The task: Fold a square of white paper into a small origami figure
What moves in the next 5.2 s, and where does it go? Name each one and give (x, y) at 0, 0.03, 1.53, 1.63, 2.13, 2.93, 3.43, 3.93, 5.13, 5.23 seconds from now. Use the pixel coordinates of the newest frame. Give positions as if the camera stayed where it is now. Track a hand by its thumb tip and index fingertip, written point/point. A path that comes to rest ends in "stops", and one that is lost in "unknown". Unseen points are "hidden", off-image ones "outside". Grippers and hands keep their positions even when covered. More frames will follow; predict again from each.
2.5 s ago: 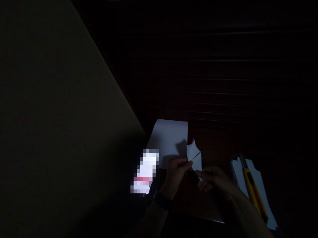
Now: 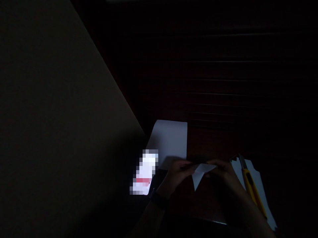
small folded white origami paper: (200, 173) (200, 173) (199, 174) (199, 174) (198, 167) (195, 161) (193, 160) (189, 154) (199, 171) (198, 170)
left hand: (196, 170)/(196, 165) (197, 171)/(196, 165) (194, 172)/(195, 168) (193, 171)/(195, 167) (193, 167)/(193, 167) (192, 163)/(193, 167) (190, 164)/(190, 169) (187, 160)/(189, 165) (196, 172)/(191, 179) (195, 170)/(192, 176)
right hand: (208, 169)/(206, 163) (208, 169)/(206, 164) (206, 175)/(200, 172) (205, 174)/(199, 171) (197, 172)/(197, 175) (195, 170)/(193, 178) (194, 171)/(194, 179) (195, 170)/(196, 180) (205, 168)/(204, 176) unknown

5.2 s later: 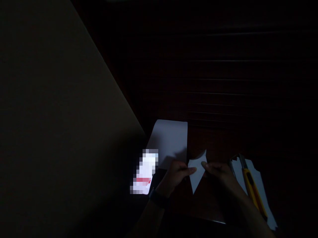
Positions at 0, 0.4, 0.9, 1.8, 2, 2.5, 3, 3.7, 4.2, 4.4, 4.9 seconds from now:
small folded white origami paper: (198, 169) (197, 160) (196, 158) (190, 153) (188, 153) (191, 153) (189, 151) (193, 155) (191, 157) (193, 161) (190, 156)
left hand: (195, 169)/(193, 175) (193, 162)/(190, 172) (194, 162)/(194, 169) (188, 157)/(186, 167) (187, 157)/(188, 163) (190, 159)/(191, 169) (190, 159)/(193, 169) (193, 160)/(195, 162) (191, 163)/(195, 163) (190, 165)/(195, 164) (195, 164)/(196, 161)

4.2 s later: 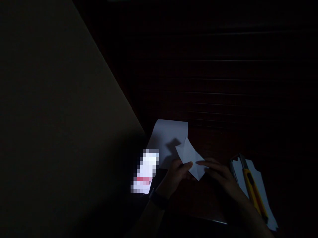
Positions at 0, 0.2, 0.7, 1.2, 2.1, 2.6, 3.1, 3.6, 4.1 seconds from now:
small folded white origami paper: (192, 157) (194, 161) (191, 156) (191, 155) (192, 163) (199, 174) (197, 173) (199, 176) (198, 177)
left hand: (192, 163)/(196, 163) (191, 165)/(196, 164) (195, 164)/(197, 161) (189, 158)/(195, 159) (189, 158)/(189, 156) (193, 162)/(196, 156) (193, 161)/(196, 159) (195, 167)/(198, 166) (196, 165)/(197, 165)
right hand: (208, 169)/(199, 163) (205, 173)/(200, 167) (203, 165)/(204, 166) (203, 166)/(207, 159) (199, 170)/(197, 159) (207, 161)/(205, 161) (206, 162)/(205, 161) (206, 167)/(207, 161) (205, 165)/(203, 160)

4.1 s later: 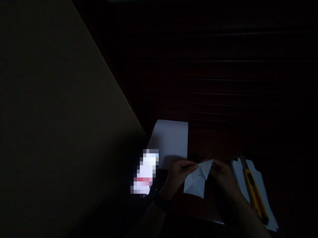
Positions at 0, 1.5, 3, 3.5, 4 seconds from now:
left hand: (196, 166)/(197, 166) (199, 172)/(199, 170) (196, 168)/(200, 171) (197, 166)/(199, 166) (196, 165)/(197, 166)

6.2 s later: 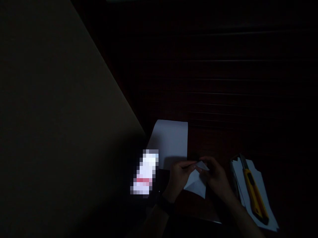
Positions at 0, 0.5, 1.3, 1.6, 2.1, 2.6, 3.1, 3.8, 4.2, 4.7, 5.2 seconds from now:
small folded white origami paper: (197, 180) (194, 177) (194, 187) (194, 188) (195, 188) (196, 185) (196, 182) (196, 187) (197, 182) (197, 175) (198, 185)
left hand: (197, 166)/(197, 162) (194, 164)/(196, 166) (198, 176)/(200, 167) (199, 174)/(202, 167) (196, 176)/(200, 166) (197, 172)/(199, 163) (196, 169)/(199, 163) (198, 173)/(201, 167) (195, 169)/(200, 167) (192, 168)/(197, 170) (200, 170)/(198, 170)
right hand: (200, 168)/(202, 159) (205, 165)/(200, 157) (208, 173)/(204, 167) (207, 171)/(204, 167) (205, 173)/(204, 171) (203, 174)/(202, 163) (204, 166)/(202, 167) (206, 169)/(204, 167) (207, 166)/(204, 162) (203, 167)/(201, 165) (204, 166)/(202, 168)

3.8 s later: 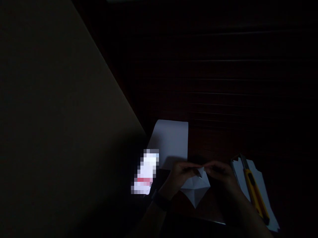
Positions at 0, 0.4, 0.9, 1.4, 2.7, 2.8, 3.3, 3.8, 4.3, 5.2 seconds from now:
small folded white origami paper: (196, 186) (197, 182) (197, 175) (199, 185) (199, 187) (198, 187) (202, 190) (205, 186) (205, 197) (208, 220)
left hand: (198, 173)/(201, 167) (196, 168)/(200, 167) (192, 168)/(197, 170) (200, 170)/(198, 170) (198, 167)/(200, 166) (198, 166)/(200, 167) (200, 169)/(201, 170) (200, 171)/(201, 175) (206, 186)/(201, 185) (209, 208)/(202, 210)
right hand: (206, 169)/(204, 167) (207, 166)/(204, 162) (203, 167)/(201, 165) (204, 166)/(202, 168) (198, 174)/(197, 161) (198, 174)/(197, 161) (199, 174)/(200, 164) (203, 169)/(204, 173) (203, 173)/(207, 178) (211, 199)/(208, 201)

